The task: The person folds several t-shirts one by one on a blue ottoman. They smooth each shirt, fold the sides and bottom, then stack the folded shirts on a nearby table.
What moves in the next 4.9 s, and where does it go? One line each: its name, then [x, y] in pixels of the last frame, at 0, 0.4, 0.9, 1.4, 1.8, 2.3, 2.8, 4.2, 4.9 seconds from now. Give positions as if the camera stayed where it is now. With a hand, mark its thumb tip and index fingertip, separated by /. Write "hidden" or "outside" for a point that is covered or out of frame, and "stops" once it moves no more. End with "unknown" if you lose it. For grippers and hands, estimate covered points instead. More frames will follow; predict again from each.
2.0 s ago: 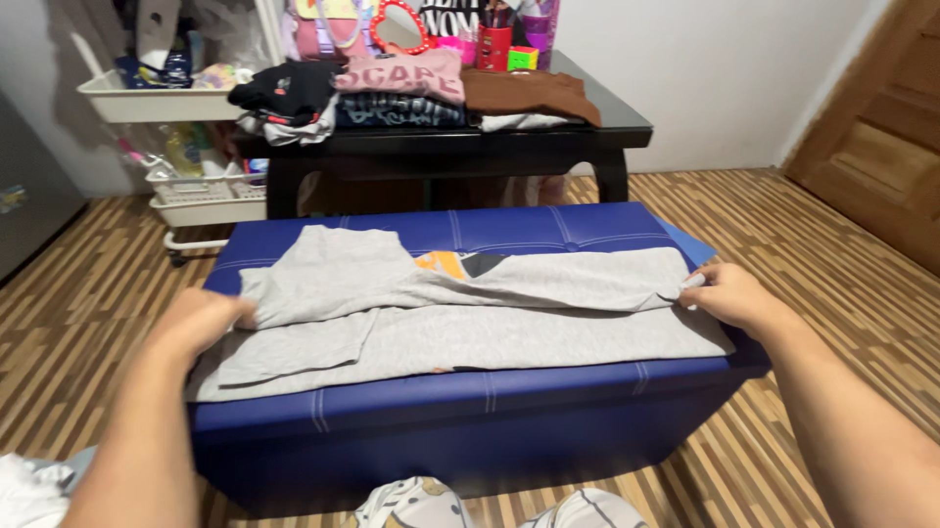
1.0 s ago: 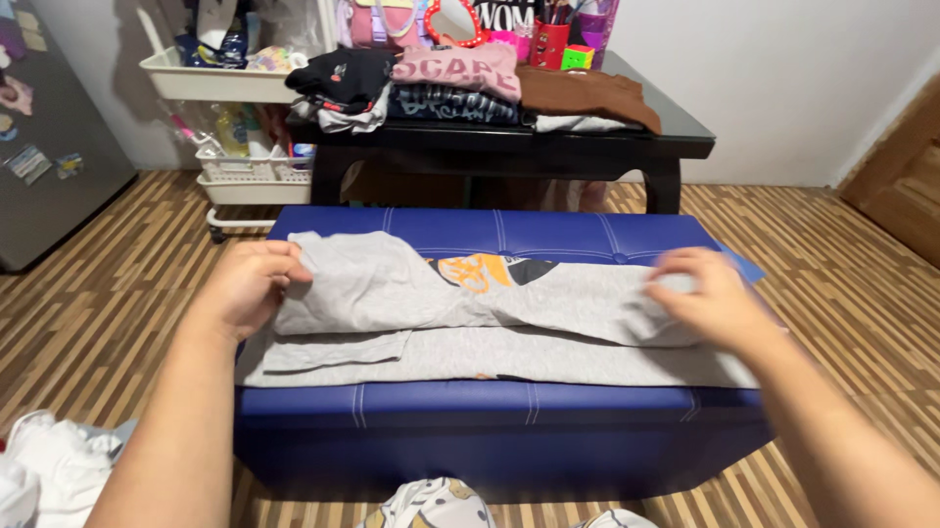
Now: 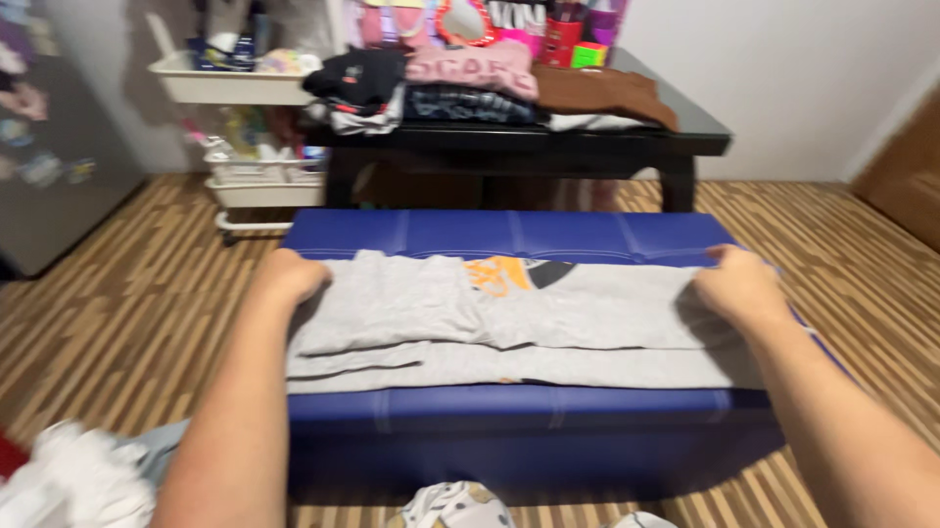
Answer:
light gray printed t-shirt: [507, 320] [524, 327] [514, 322] [510, 314] [508, 317] [513, 307] [527, 309] [504, 303] [506, 309]
left hand: [325, 275]/[309, 270] [322, 266]/[299, 266] [297, 237]/[287, 243] [312, 246]/[272, 239] [332, 272]/[307, 277] [317, 304]/[315, 305] [314, 287]/[316, 263] [371, 251]/[350, 231] [357, 251]/[329, 235]
right hand: [706, 274]/[712, 250] [737, 265]/[748, 270] [742, 244]/[745, 252] [719, 248]/[743, 243] [514, 263]/[512, 254] [450, 291]/[460, 295] [453, 321]/[461, 291] [528, 274]/[536, 241] [752, 269]/[766, 260]

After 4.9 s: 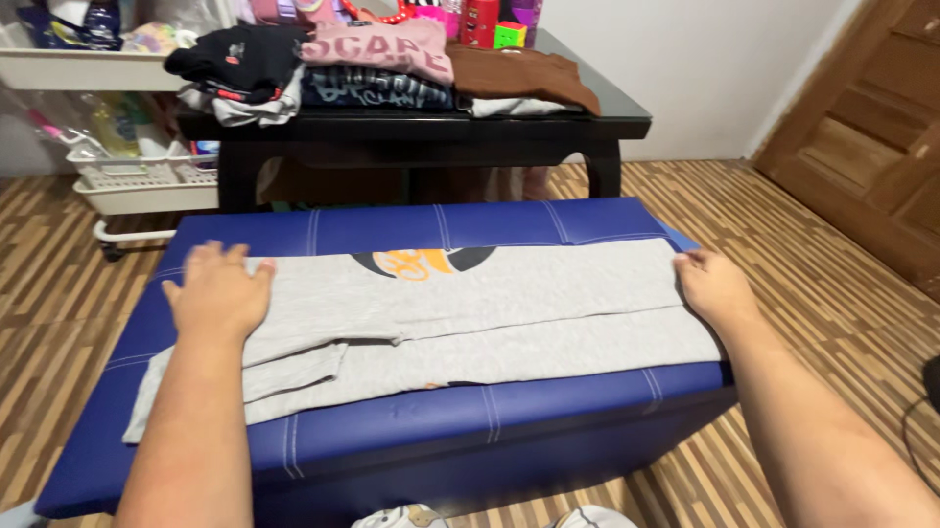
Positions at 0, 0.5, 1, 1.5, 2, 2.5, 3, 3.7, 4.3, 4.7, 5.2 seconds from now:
light gray printed t-shirt: [441, 315] [448, 322] [445, 314] [487, 330] [443, 336] [411, 335] [413, 335] [439, 333] [510, 311] [530, 329] [532, 325]
left hand: [266, 263]/[231, 247] [238, 272]/[183, 279] [228, 316]/[214, 317] [268, 322]/[276, 311] [278, 332]/[288, 323] [275, 333]/[285, 324] [273, 333]/[284, 325] [324, 277]/[332, 274] [606, 303]/[599, 301] [477, 242]/[471, 231] [470, 263]/[455, 263]
right hand: [679, 257]/[692, 248] [663, 285]/[670, 269] [675, 297]/[656, 248] [764, 301]/[701, 235] [534, 327]/[515, 286] [455, 338]/[453, 302] [412, 354]/[415, 301] [514, 373]/[539, 295] [619, 287]/[576, 302] [580, 341]/[577, 327] [592, 359]/[582, 336]

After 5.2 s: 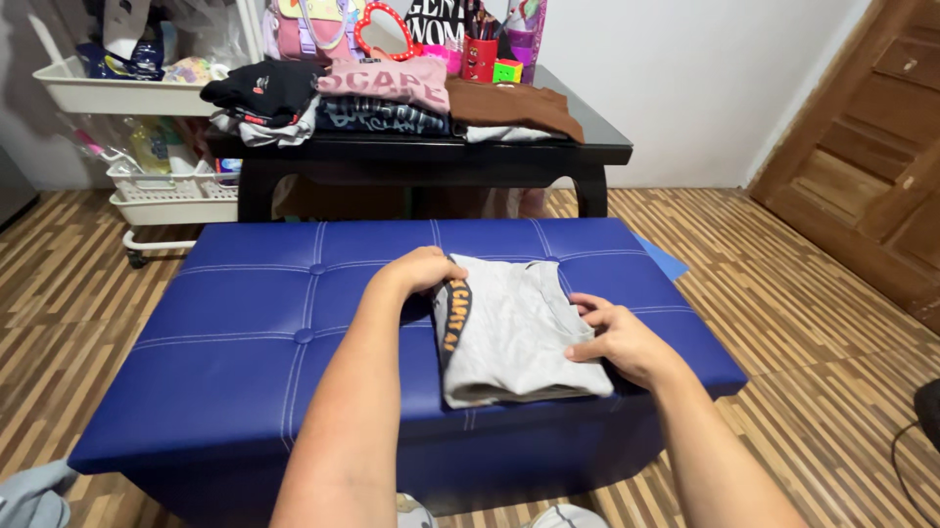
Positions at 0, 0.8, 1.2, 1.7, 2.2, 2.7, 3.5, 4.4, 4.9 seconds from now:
light gray printed t-shirt: [517, 327] [471, 337] [478, 348] [485, 345] [481, 346] [454, 295] [446, 298] [446, 296] [501, 274]
left hand: [462, 271]/[450, 272] [404, 331]/[406, 360] [406, 340]/[404, 340] [428, 287]/[426, 288] [416, 340]/[392, 352] [395, 306]/[387, 306] [431, 318]/[427, 284] [412, 268]/[412, 257] [445, 206]/[435, 200]
right hand: [568, 355]/[560, 335] [521, 340]/[549, 307] [530, 396]/[531, 374] [545, 369]/[552, 337] [532, 395]/[565, 362] [525, 330]/[516, 283] [442, 321]/[442, 277] [469, 291]/[510, 239] [538, 260]/[559, 209]

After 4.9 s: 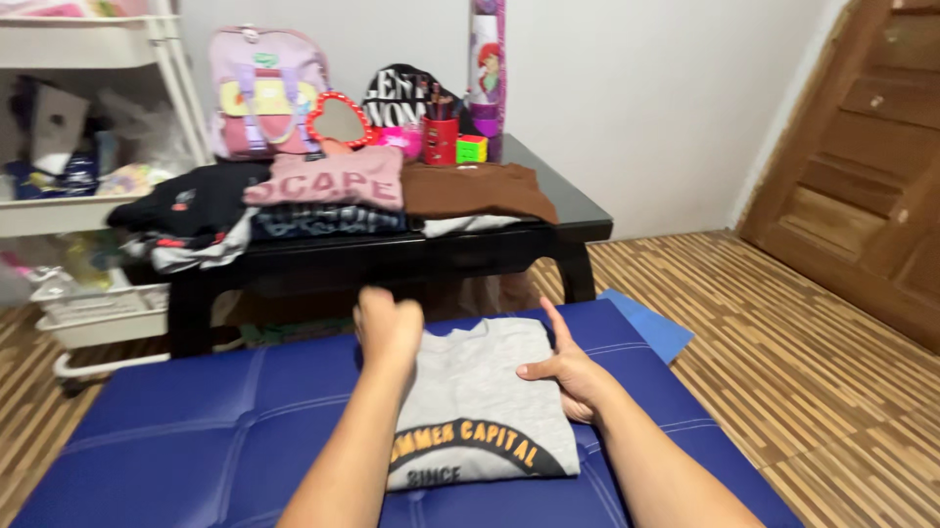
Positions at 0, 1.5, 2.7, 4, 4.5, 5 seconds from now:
light gray printed t-shirt: [477, 399] [501, 474] stops
folded brown t-shirt stack: [474, 194] [482, 358] [491, 356] [495, 383] [489, 380] [482, 385]
left hand: [410, 307]/[400, 300] [491, 411]/[493, 379] [490, 399]/[494, 345] [457, 414]/[430, 351] [435, 447]/[483, 391] outside/[554, 451]
right hand: [520, 374]/[540, 303] [542, 337]/[517, 344] [571, 340]/[544, 348] [573, 310]/[537, 322] [571, 314]/[535, 322] [550, 348]/[524, 335]

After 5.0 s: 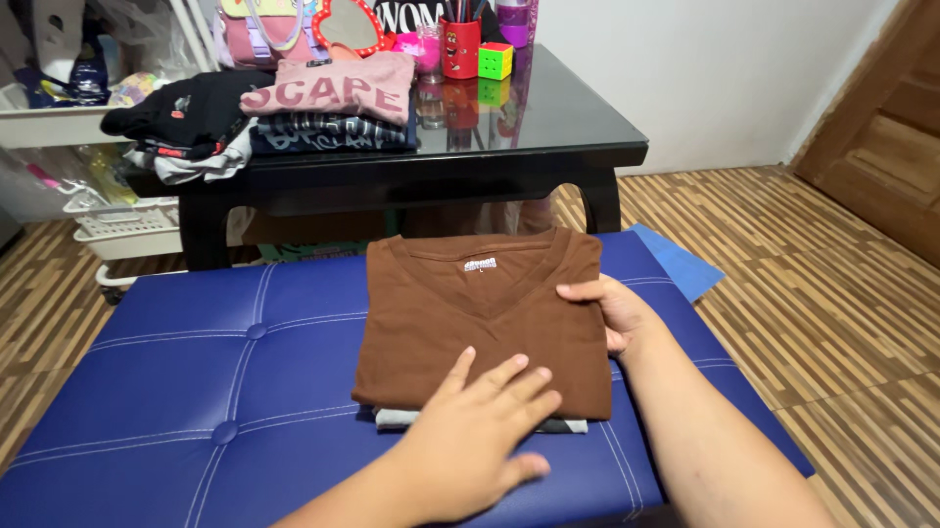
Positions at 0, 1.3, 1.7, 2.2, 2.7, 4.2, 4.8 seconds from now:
light gray printed t-shirt: [477, 422] [484, 334] [551, 48] [514, 128] [498, 123] [485, 150] [485, 150]
folded brown t-shirt stack: [485, 323] [501, 262] outside [497, 81] [494, 76] [461, 113] [461, 113]
left hand: [545, 474]/[555, 394] [462, 280]/[469, 262] [513, 4]/[507, 9] [485, 114]/[480, 123] [481, 137]/[453, 124] outside unknown
right hand: [564, 288]/[537, 274] [592, 258]/[554, 243] [672, 236]/[607, 228] [644, 242]/[584, 242] [611, 239]/[555, 243] outside outside

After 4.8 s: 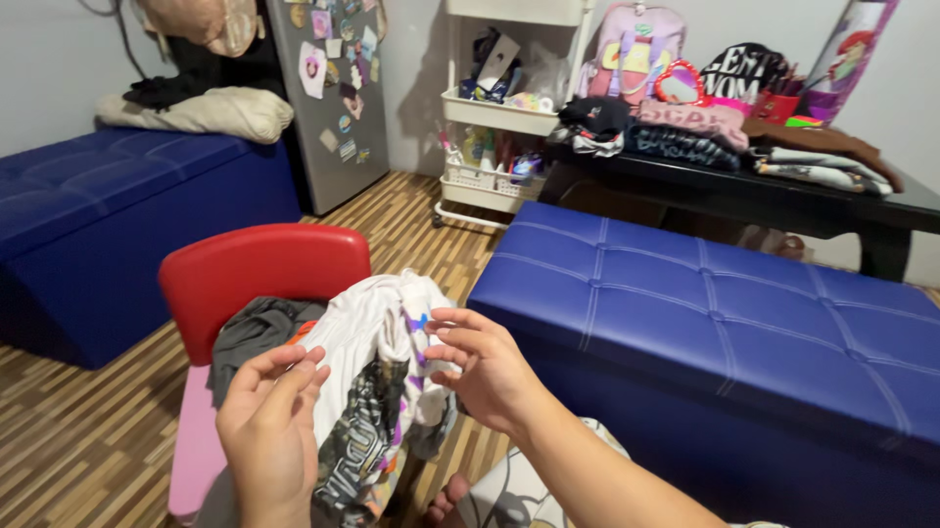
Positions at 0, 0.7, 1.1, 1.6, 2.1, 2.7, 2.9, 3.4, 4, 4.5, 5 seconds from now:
dark gray t-shirt: [257, 334] [257, 334] [274, 326] [272, 333] [180, 209] [527, 291] [607, 275] [677, 307] [668, 304] stops
pile of unfolded clothes: [360, 389] [360, 389] [360, 389] [360, 389] [360, 389] [360, 389] [360, 389] [360, 389] [351, 407] [294, 365] [282, 374]
left hand: [301, 367]/[294, 353] [403, 416]/[367, 359] [281, 333]/[243, 313] [259, 323]/[246, 329] [81, 175]/[85, 190] [457, 261]/[458, 266] [515, 307]/[506, 295] [392, 378]/[372, 364] [272, 478]/[283, 468] [202, 380]/[192, 370] [171, 382]/[154, 379]
right hand: [444, 333]/[436, 316] [422, 377]/[436, 335] [410, 376]/[445, 308] [367, 444]/[365, 354] [363, 449]/[362, 348] [550, 305]/[536, 279] [645, 285]/[619, 271] [602, 319]/[648, 276] [428, 345]/[401, 362] [377, 355]/[355, 356] [364, 395]/[371, 369]

